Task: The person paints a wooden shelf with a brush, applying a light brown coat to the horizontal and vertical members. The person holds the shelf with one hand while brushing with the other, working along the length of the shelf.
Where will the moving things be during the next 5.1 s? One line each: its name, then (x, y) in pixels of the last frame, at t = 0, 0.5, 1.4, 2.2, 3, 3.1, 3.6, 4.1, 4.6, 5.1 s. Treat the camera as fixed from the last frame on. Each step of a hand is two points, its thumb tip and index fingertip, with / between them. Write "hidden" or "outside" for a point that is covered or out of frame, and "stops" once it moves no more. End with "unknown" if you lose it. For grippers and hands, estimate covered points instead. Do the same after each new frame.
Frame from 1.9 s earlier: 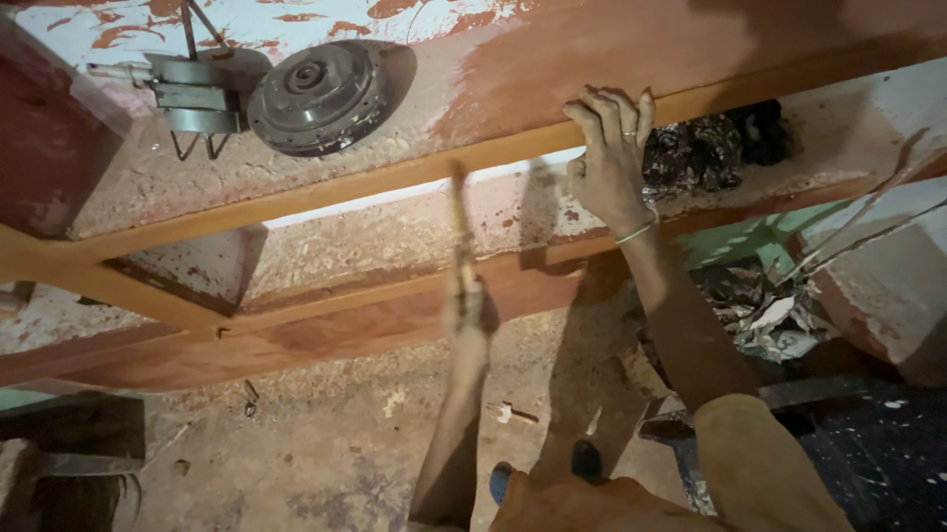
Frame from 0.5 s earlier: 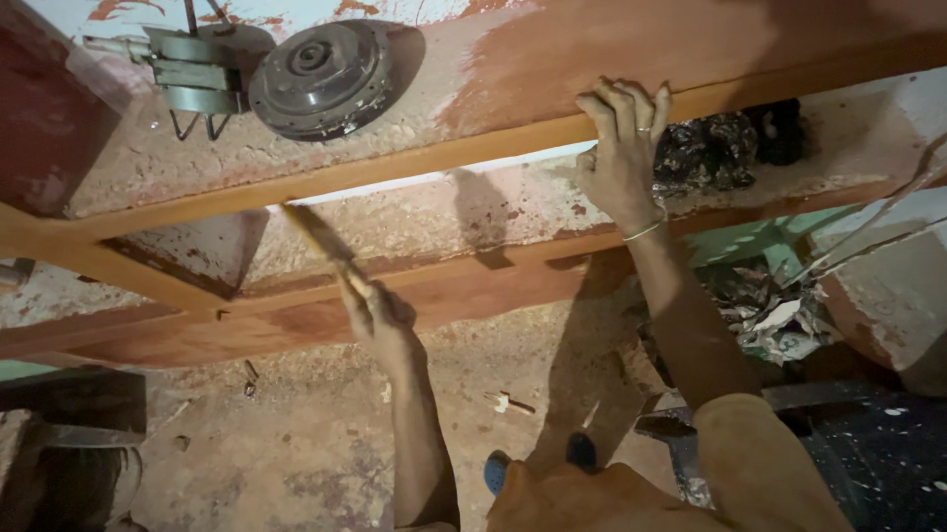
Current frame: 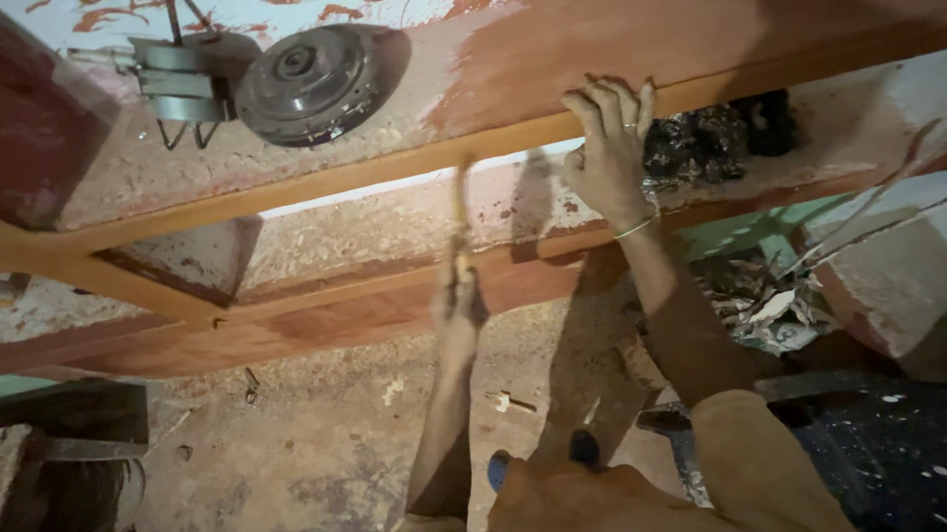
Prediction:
wooden-handled paintbrush: (460, 229) (358, 246) (358, 256) (371, 254) (394, 246) (357, 260) (517, 231) (350, 270) (497, 232) (345, 262)
left hand: (469, 279)/(453, 246) (397, 274)/(367, 252) (400, 276)/(363, 255) (402, 280)/(369, 257) (419, 275)/(394, 248) (389, 280)/(354, 259) (508, 279)/(501, 251) (392, 288)/(352, 269) (494, 277)/(478, 241) (384, 283)/(349, 261)

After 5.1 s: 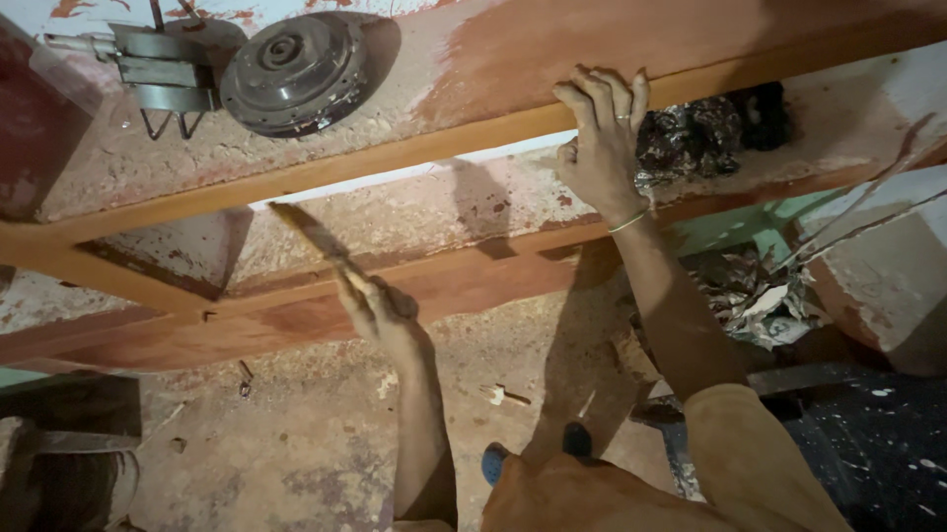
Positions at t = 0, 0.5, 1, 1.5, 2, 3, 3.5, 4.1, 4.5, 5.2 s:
wooden-handled paintbrush: (334, 259) (475, 238) (328, 263) (423, 235) (337, 247) (337, 243) (463, 238) (327, 254) (458, 236) (390, 232)
left hand: (375, 279)/(339, 257) (470, 277)/(464, 253) (366, 288)/(332, 267) (436, 276)/(417, 243) (376, 277)/(347, 257) (367, 267)/(337, 246) (455, 281)/(447, 247) (358, 283)/(334, 261) (456, 276)/(451, 244) (403, 274)/(390, 243)

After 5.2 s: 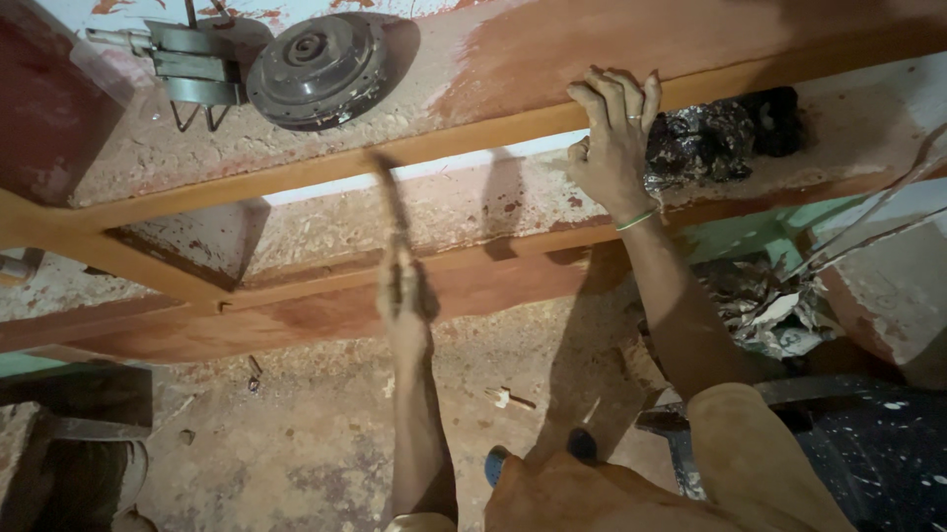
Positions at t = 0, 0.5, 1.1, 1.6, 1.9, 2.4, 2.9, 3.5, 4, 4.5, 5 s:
wooden-handled paintbrush: (400, 228) (350, 240) (460, 236) (314, 260) (444, 230) (344, 246) (458, 230) (318, 259) (497, 215) (301, 268) (427, 222)
left hand: (412, 268)/(399, 238) (375, 271)/(350, 245) (448, 274)/(444, 243) (337, 280)/(311, 262) (444, 269)/(440, 237) (373, 271)/(346, 247) (457, 272)/(451, 236) (345, 271)/(320, 253) (487, 258)/(486, 226) (334, 279)/(306, 261) (422, 268)/(412, 234)

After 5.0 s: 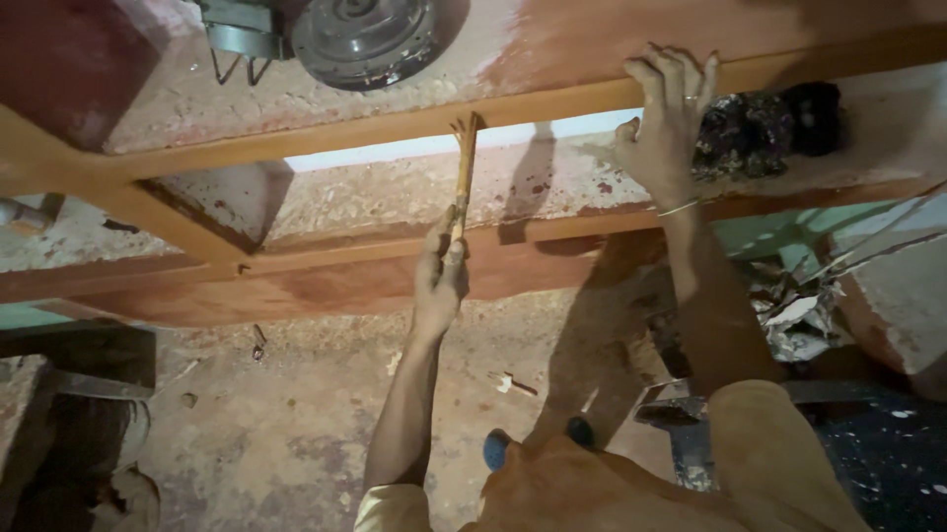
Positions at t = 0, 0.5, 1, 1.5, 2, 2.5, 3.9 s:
wooden-handled paintbrush: (462, 198) (278, 223) (480, 211) (389, 223) (491, 211) (460, 212) (192, 250)
left hand: (454, 244)/(446, 209) (305, 252)/(285, 229) (474, 243)/(466, 211) (410, 248)/(387, 223) (496, 242)/(482, 208) (473, 250)/(452, 220) (242, 275)/(213, 252)
right hand: (638, 119)/(633, 69) (645, 119)/(635, 71) (649, 120)/(639, 74) (637, 122)/(635, 71) (622, 123)/(625, 84) (630, 122)/(622, 85) (534, 137)/(528, 93)

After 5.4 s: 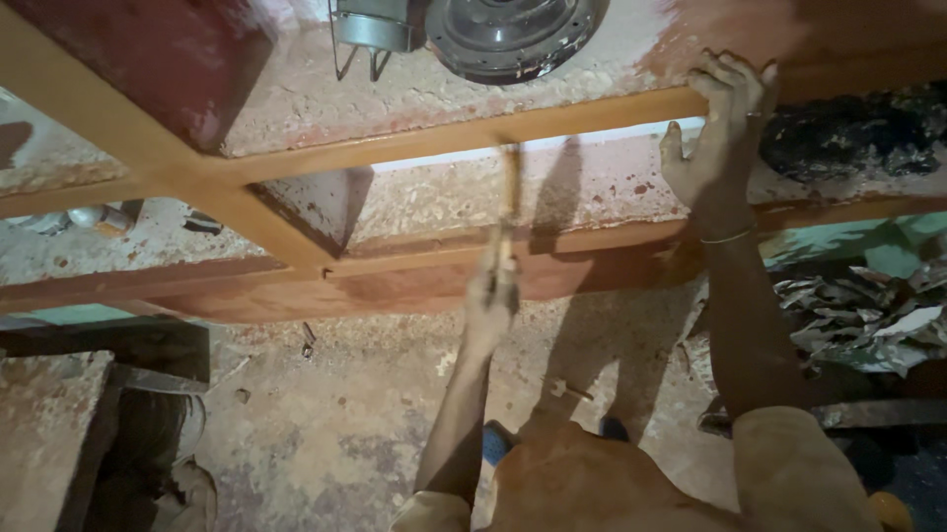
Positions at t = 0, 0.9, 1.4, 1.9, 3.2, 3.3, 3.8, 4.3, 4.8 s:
wooden-handled paintbrush: (507, 220) (348, 225) (514, 224) (282, 255) (318, 232) (368, 221) (549, 222) (373, 233) (585, 196)
left hand: (509, 260)/(506, 229) (375, 252)/(366, 224) (494, 262)/(494, 238) (331, 272)/(300, 251) (353, 262)/(320, 237) (395, 251)/(367, 224) (530, 262)/(521, 227) (413, 260)/(376, 243) (601, 229)/(578, 196)
right hand: (680, 126)/(691, 88) (671, 130)/(690, 89) (669, 132)/(686, 88) (666, 129)/(686, 89) (668, 124)/(690, 82) (668, 126)/(688, 82) (669, 130)/(688, 80) (680, 135)/(698, 73) (792, 107)/(826, 46)

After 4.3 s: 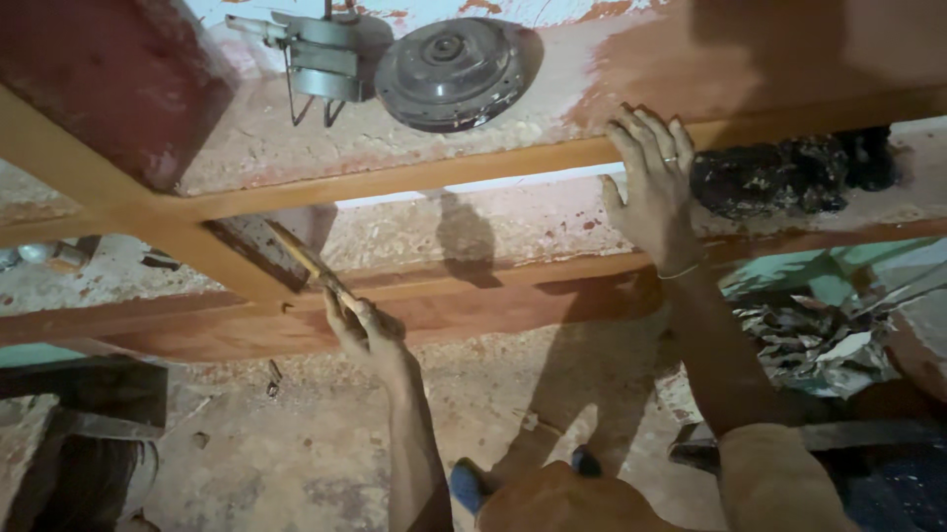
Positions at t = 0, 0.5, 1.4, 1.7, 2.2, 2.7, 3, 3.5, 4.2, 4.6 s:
wooden-handled paintbrush: (324, 275) (529, 236) (442, 260) (548, 225) (681, 231) (567, 221) (491, 262) (666, 235) (462, 247) (630, 223)
left hand: (363, 300)/(328, 284) (544, 267)/(522, 236) (480, 283)/(441, 269) (570, 261)/(540, 229) (678, 273)/(672, 231) (568, 263)/(553, 226) (537, 285)/(496, 261) (643, 275)/(642, 240) (485, 278)/(460, 250) (622, 270)/(613, 231)
right hand: (609, 180)/(617, 127) (707, 155)/(727, 104) (696, 160)/(727, 105) (694, 161)/(727, 111) (706, 158)/(729, 104) (703, 159)/(729, 100) (703, 159)/(732, 98) (704, 159)/(727, 105) (716, 165)/(732, 101) (723, 165)/(731, 100)

